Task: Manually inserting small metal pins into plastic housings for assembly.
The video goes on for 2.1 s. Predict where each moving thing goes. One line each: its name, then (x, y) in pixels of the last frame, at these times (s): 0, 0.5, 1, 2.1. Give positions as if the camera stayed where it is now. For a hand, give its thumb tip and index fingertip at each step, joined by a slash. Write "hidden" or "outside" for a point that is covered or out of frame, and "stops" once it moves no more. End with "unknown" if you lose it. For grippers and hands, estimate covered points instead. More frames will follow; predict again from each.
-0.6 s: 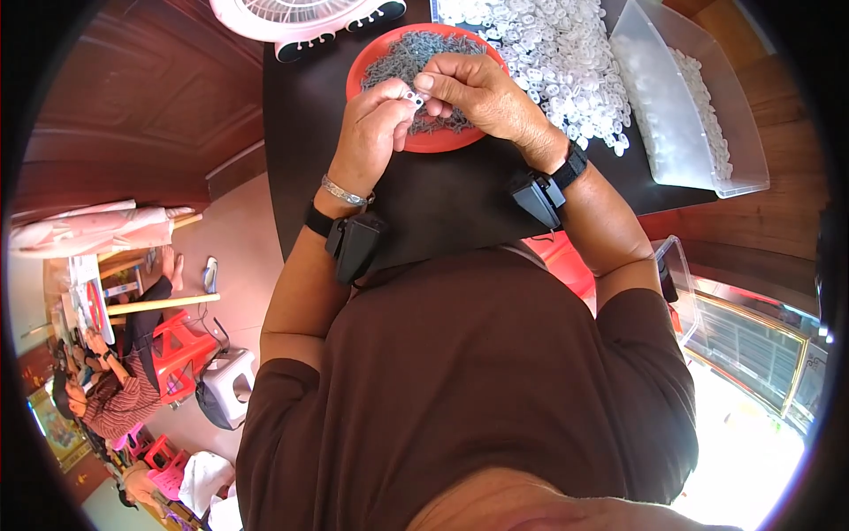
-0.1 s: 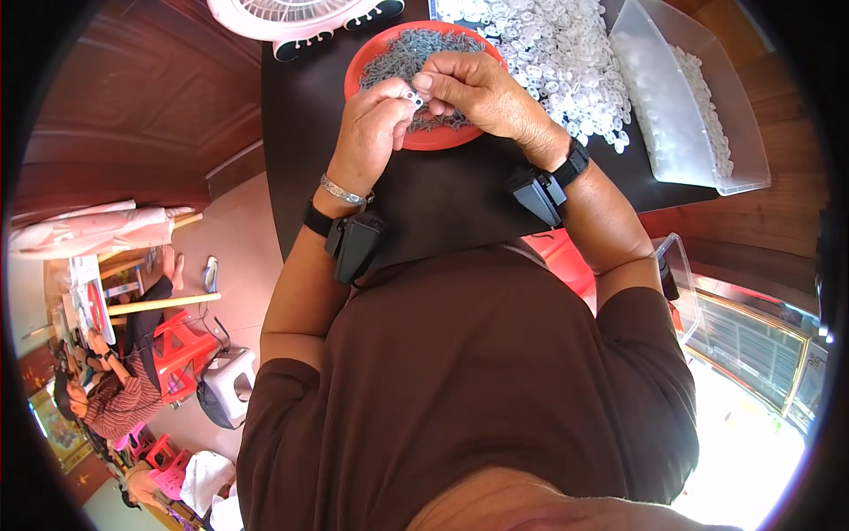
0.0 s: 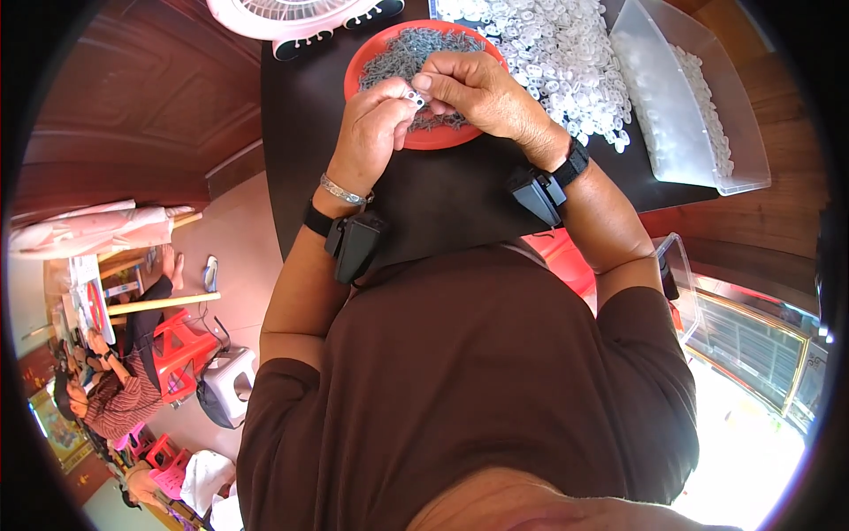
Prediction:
small white plastic housing: (415, 100) (418, 104) (412, 94) (378, 75)
left hand: (409, 100)/(407, 120) (412, 102)/(407, 125) (404, 95)/(408, 114) (373, 79)/(382, 93)
right hand: (416, 82)/(427, 101) (412, 88)/(428, 105) (426, 68)/(420, 85) (434, 92)/(436, 86)

